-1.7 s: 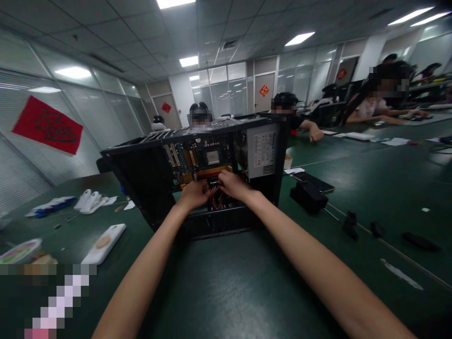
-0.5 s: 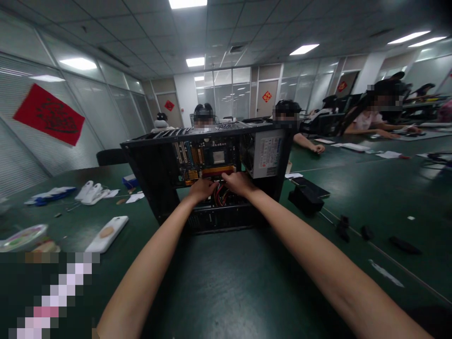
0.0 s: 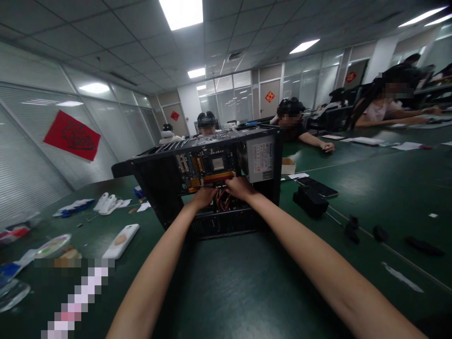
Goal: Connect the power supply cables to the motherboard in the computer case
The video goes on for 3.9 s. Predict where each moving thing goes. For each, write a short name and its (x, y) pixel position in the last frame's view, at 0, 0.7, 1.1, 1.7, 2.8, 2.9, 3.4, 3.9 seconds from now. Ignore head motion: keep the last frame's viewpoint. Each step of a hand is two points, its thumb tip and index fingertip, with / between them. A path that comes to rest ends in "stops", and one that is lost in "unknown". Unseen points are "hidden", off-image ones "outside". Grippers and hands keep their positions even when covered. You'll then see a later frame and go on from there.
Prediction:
left hand: (217, 190)/(217, 197) (216, 189)/(213, 197) (199, 182)/(199, 186) (197, 183)/(201, 179) stops
right hand: (227, 190)/(228, 187) (226, 189)/(227, 187) (231, 182)/(231, 181) (241, 179)/(235, 173) (238, 179)/(234, 176) (238, 179)/(233, 176) (237, 180)/(234, 175) (240, 183)/(233, 174)

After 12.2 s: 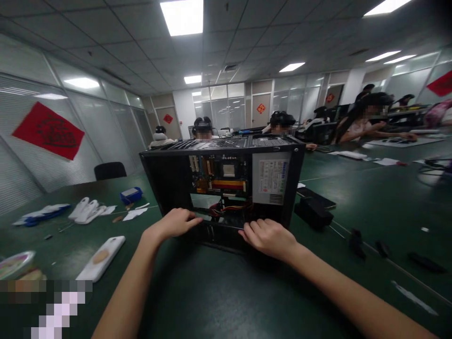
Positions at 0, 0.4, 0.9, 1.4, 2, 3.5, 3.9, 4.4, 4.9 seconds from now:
black open computer case: (220, 196) (214, 197) (211, 200) (209, 201) (215, 192) stops
multicolored power supply cable bundle: (230, 211) (230, 211) (230, 211) (230, 211) (211, 210) (217, 208) (227, 207) (221, 210) (223, 209)
left hand: (203, 220)/(197, 226) (195, 238)/(194, 238) (206, 237)/(201, 239) (206, 239)/(201, 241) (209, 219)/(205, 209) (210, 199)/(209, 196) (217, 203)/(213, 202) (214, 205)/(213, 204) (219, 215)/(222, 214)
right hand: (243, 232)/(252, 231) (251, 226)/(260, 227) (247, 221)/(258, 216) (235, 220)/(246, 214) (211, 213)/(207, 210) (220, 201)/(206, 189) (228, 197)/(223, 191) (228, 201)/(226, 199) (230, 206)/(228, 204)

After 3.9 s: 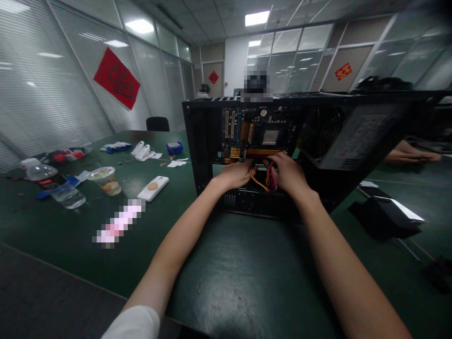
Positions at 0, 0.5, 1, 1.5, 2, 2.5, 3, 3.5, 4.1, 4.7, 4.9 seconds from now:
left hand: (256, 169)/(250, 168) (251, 171)/(249, 170) (254, 182)/(256, 182) (253, 172)/(256, 162) (256, 168)/(256, 164) (251, 167)/(251, 166) (249, 165)/(250, 165) (250, 164)/(250, 166) (255, 176)/(251, 179) (260, 177)/(251, 179) (260, 176)/(252, 177)
right hand: (269, 166)/(265, 160) (268, 171)/(264, 169) (268, 177)/(265, 175) (273, 172)/(270, 170) (276, 171)/(271, 165) (274, 171)/(270, 165) (274, 172)/(269, 168) (268, 172)/(262, 168) (271, 170)/(266, 168) stops

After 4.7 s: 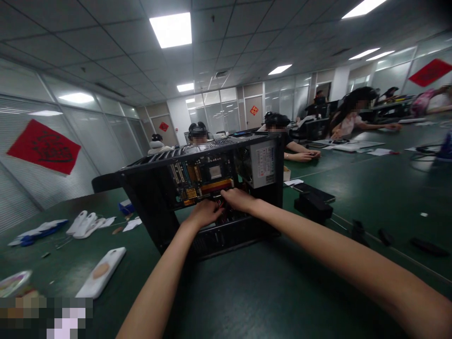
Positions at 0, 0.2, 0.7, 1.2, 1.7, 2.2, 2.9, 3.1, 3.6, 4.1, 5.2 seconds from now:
black open computer case: (208, 195) (208, 195) (208, 195) (208, 195) (208, 195) (208, 195) (208, 195) (208, 195) (208, 195) (208, 195) (214, 204)
multicolored power supply cable bundle: (224, 208) (225, 209) (226, 210) (225, 210) (222, 209) (221, 209) (223, 206) (226, 209) (232, 213) stops
left hand: (223, 210)/(217, 214) (223, 209)/(218, 212) (223, 209)/(218, 212) (223, 208)/(218, 212) (217, 198)/(214, 203) (216, 198)/(213, 201) (216, 197)/(213, 203) (215, 211)/(211, 220) (213, 226)/(210, 233) (212, 230)/(212, 237) (209, 233)/(208, 241)
right hand: (229, 198)/(224, 198) (228, 198)/(225, 197) (228, 198)/(224, 198) (227, 199)/(225, 197) (226, 197)/(225, 197) (226, 197)/(224, 196) (229, 194)/(228, 197) (236, 204)/(237, 205) (244, 223)/(254, 219) (245, 224)/(254, 221) (247, 231)/(255, 228)

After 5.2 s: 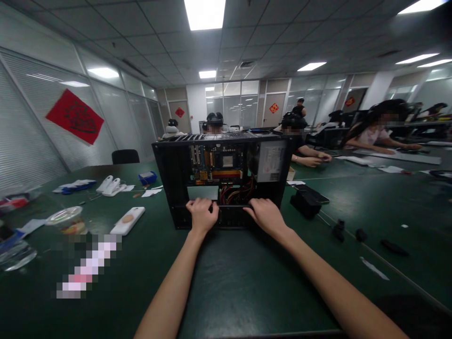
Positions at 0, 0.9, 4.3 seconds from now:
black open computer case: (222, 182) (228, 190) hidden
left hand: (215, 203)/(212, 209) (204, 190)/(205, 203) unknown
right hand: (245, 207)/(251, 207) (241, 257)/(234, 241) unknown

